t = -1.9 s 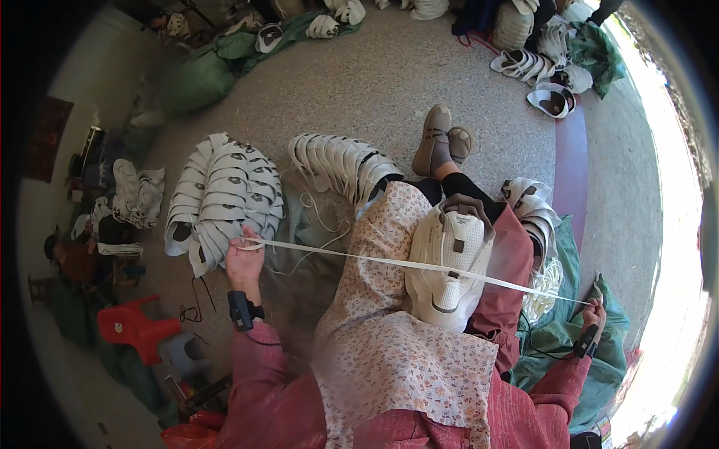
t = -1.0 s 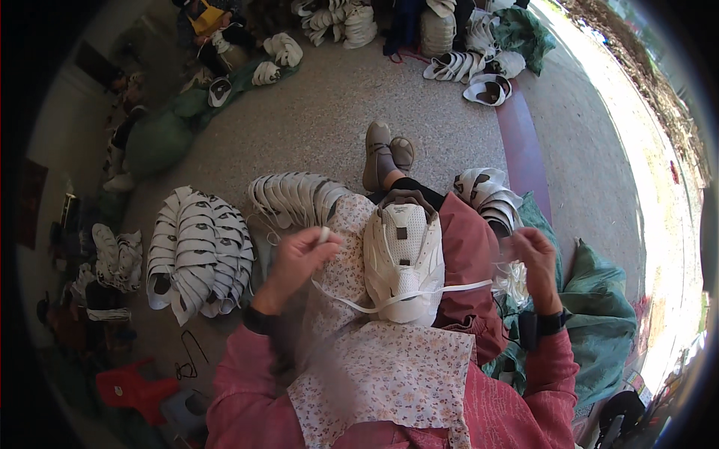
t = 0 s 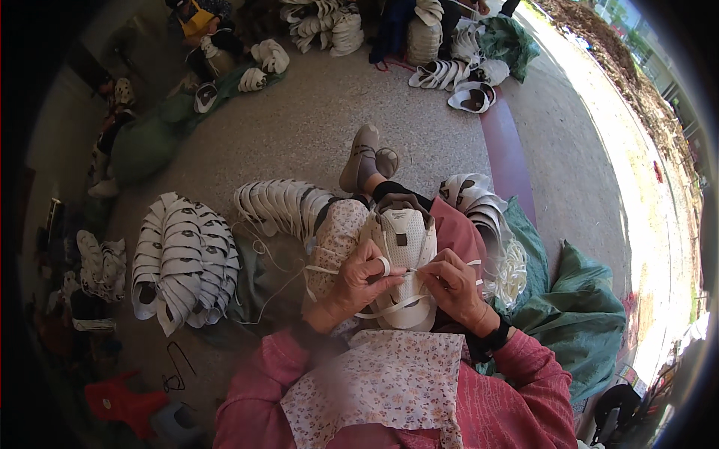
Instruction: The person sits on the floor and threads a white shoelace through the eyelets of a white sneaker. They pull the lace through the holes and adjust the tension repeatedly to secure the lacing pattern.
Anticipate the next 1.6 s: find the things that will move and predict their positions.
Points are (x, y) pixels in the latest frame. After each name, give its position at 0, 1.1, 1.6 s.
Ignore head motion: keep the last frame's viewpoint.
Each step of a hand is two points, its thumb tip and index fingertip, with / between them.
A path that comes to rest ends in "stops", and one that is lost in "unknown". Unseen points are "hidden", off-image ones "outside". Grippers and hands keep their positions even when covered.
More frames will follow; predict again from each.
right hand: (425, 276)/(425, 271) (415, 275)/(412, 268) (410, 272)/(413, 208)

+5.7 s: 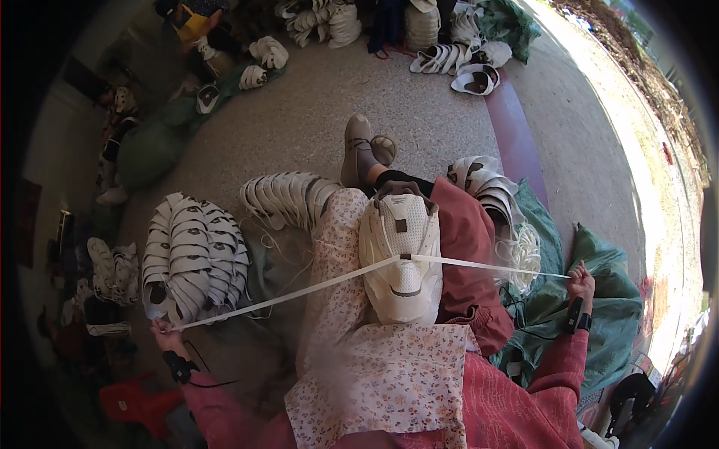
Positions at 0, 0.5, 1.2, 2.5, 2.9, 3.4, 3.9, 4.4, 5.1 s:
white shoelace: (398, 259) (430, 253) (434, 256) (423, 253) (420, 256) (435, 257) (427, 267) (434, 256) (427, 268)
left hand: (154, 313)/(158, 304) (391, 247)/(399, 240) (414, 255)/(419, 234) (412, 238)/(413, 220) (392, 217)/(404, 212) (417, 246)/(419, 237) (419, 253)/(416, 246) stops
right hand: (589, 266)/(586, 260) (462, 225)/(457, 226) (426, 184)/(425, 185) (418, 180)/(421, 182) (432, 186)/(434, 189) (451, 221)/(444, 220) (434, 262)/(432, 272) (436, 258)/(436, 238) (427, 270)/(434, 252)

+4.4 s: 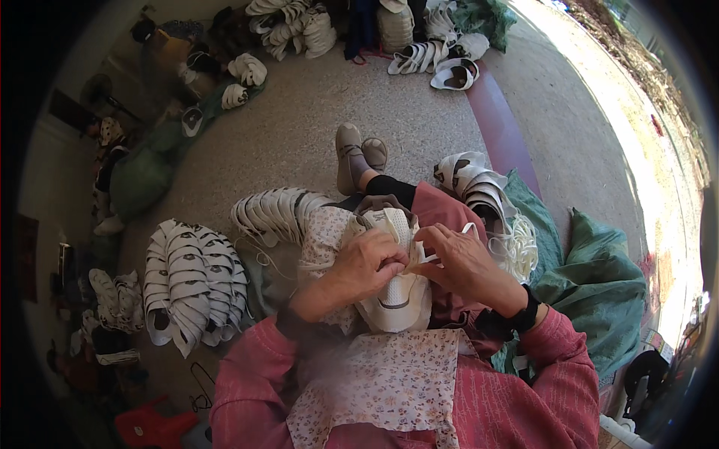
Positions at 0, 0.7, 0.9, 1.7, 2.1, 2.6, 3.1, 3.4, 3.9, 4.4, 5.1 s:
white sneaker: (393, 272) (391, 269) (387, 268) (380, 269) (373, 272) (377, 270) (377, 267) (379, 267) (380, 266) (377, 277) (382, 275)
white shoelace: (418, 264) (412, 277) (411, 279) (371, 274) (352, 284) (383, 269) (376, 271) (379, 274) (419, 240) (366, 295) (377, 287)
left hand: (400, 266)/(400, 261) (402, 266)/(402, 258) (403, 268)/(401, 257) (151, 296)/(148, 286) (134, 346)/(131, 337) (332, 263)/(337, 263) (367, 273)/(361, 273) (369, 266)/(365, 269) (373, 272)/(364, 271) (376, 279)/(370, 262) (362, 287)/(354, 284)
right hand: (420, 266)/(418, 246) (411, 279)/(417, 260) (413, 277)/(418, 260) (419, 257)/(400, 245) (392, 261)/(386, 257) (550, 170)/(557, 165) (388, 286)/(387, 272) (386, 287)/(387, 270) (389, 294)/(386, 283) (388, 267)/(387, 262) (383, 282)/(380, 280)

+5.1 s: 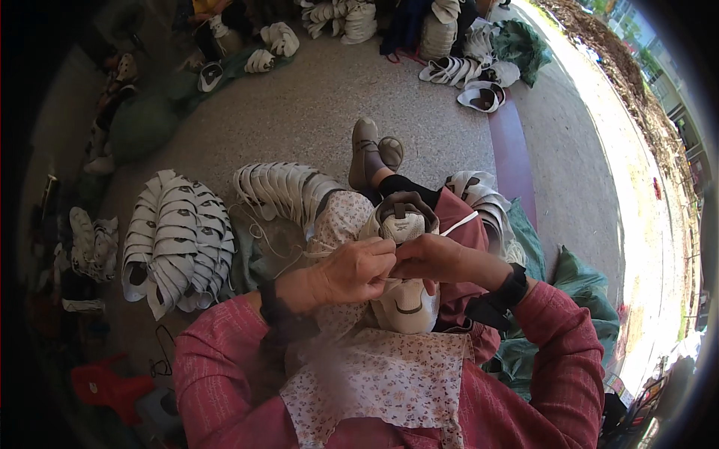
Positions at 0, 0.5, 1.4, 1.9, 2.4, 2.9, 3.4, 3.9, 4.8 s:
white shoelace: (395, 281) (397, 281) (421, 273) (401, 285) (402, 273) (401, 277) (398, 273) (399, 269) (423, 249)
left hand: (381, 278)/(377, 274) (382, 277)/(376, 273) (418, 259)/(404, 256) (218, 221)/(243, 261) (262, 204)/(288, 203) (385, 231)/(403, 238) (373, 212)/(383, 224) (385, 228)/(385, 234) (413, 334)/(427, 311)
right hand: (402, 277)/(397, 275) (397, 274)/(399, 275) (447, 257)/(448, 246) (568, 223)/(551, 236) (589, 199)/(581, 188) (418, 220)/(412, 217) (402, 222)/(394, 219) (402, 224)/(395, 218) (444, 160)/(433, 174)

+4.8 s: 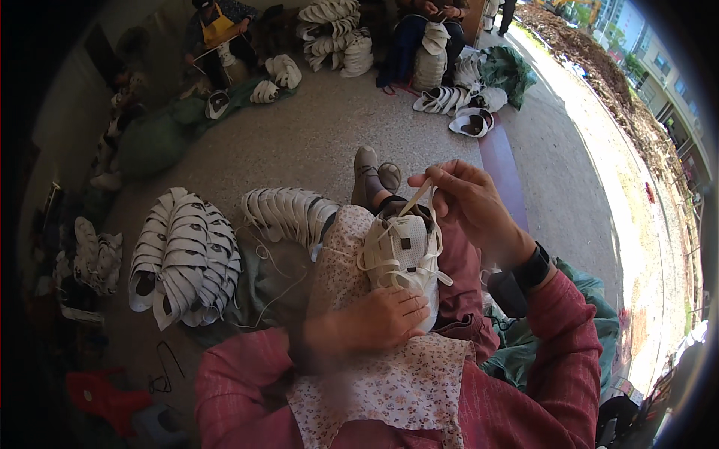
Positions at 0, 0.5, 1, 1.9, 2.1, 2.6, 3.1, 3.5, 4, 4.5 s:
white shoelace: (420, 241) (461, 212) (496, 186) (404, 223) (418, 244) (436, 229) (445, 189) (453, 144) (475, 157) (428, 255)
left hand: (415, 327)/(427, 304) (404, 317)/(415, 303) (410, 321)/(422, 307) (391, 219)/(385, 210) (402, 218)/(398, 211) (408, 231)/(406, 208) (418, 282)/(406, 209) (392, 243)/(413, 219) (413, 284)/(417, 262) (354, 274)/(356, 299)

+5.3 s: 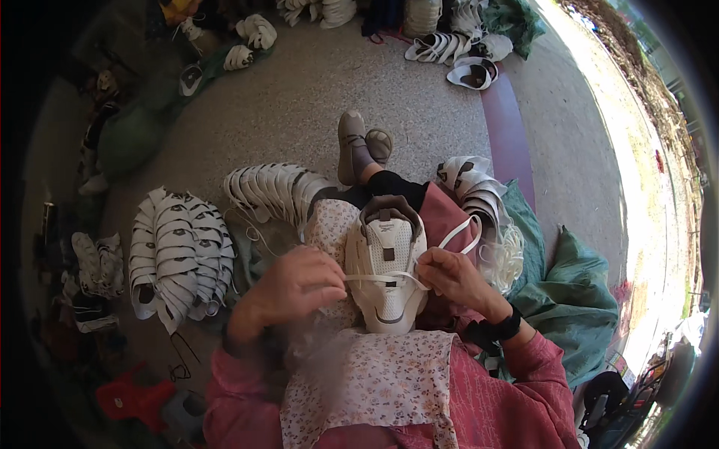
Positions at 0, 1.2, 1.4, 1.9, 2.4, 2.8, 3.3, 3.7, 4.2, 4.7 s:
white shoelace: (391, 277) (426, 287) (424, 284) (419, 284) (358, 260) (386, 272) (393, 281) (385, 279) (384, 281) (366, 281)
left hand: (338, 297)/(339, 283) (412, 276)/(413, 270) (410, 276)/(411, 269) (398, 252)/(390, 247) (194, 219)/(187, 213) (367, 272)/(366, 254) (402, 262)/(395, 250) (406, 252)/(387, 251) (404, 251)/(380, 253) (309, 255)/(313, 269)
right hand: (429, 260)/(425, 261) (426, 278)/(424, 255) (428, 278)/(426, 259) (415, 264)/(423, 257) (410, 255)/(413, 252) (419, 275)/(413, 269) (419, 287)/(415, 279) (424, 282)/(420, 278) (417, 285)/(416, 269) (392, 260)/(389, 247)

